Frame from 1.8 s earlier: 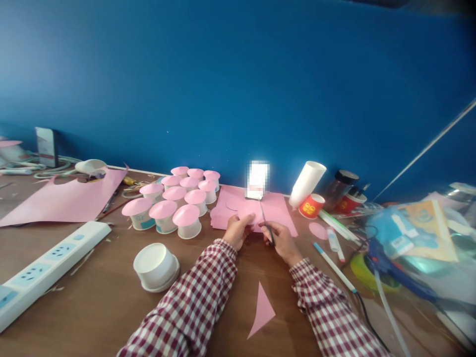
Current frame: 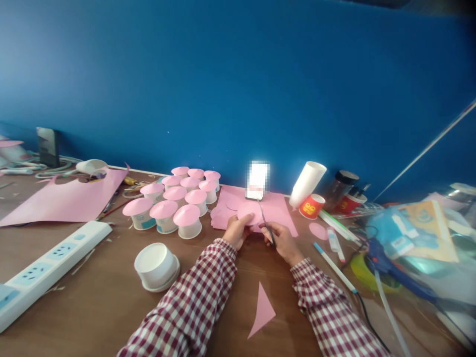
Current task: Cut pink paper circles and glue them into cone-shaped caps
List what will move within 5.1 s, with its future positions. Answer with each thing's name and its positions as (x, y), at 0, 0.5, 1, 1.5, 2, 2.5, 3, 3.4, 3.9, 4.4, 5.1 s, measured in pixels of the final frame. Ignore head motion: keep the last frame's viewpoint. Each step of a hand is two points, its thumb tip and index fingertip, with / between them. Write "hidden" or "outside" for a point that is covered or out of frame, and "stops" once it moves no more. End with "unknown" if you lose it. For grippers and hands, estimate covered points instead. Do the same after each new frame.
right hand: (263, 228)/(259, 226) (262, 228)/(259, 227) (262, 228)/(259, 227) (261, 229)/(259, 227) (262, 229)/(259, 227) (262, 229)/(260, 228) (263, 228)/(259, 227) (263, 228)/(260, 227) (262, 229)/(259, 229) (262, 230)/(263, 235) (264, 226)/(261, 224)

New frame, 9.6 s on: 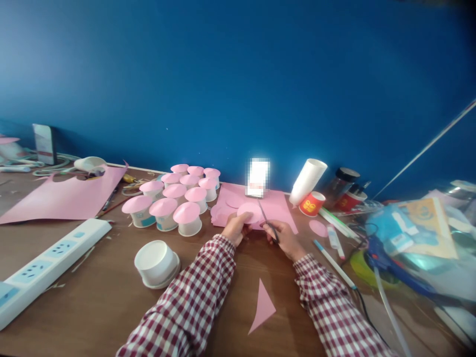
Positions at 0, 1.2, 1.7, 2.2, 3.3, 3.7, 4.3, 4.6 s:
pink paper circle: (250, 212) (250, 212) (251, 215) (249, 218) (248, 223) stops
right hand: (263, 225)/(260, 227) (264, 226)/(260, 225) (267, 225)/(262, 229) (271, 224)/(264, 223) (263, 233)/(257, 228) stops

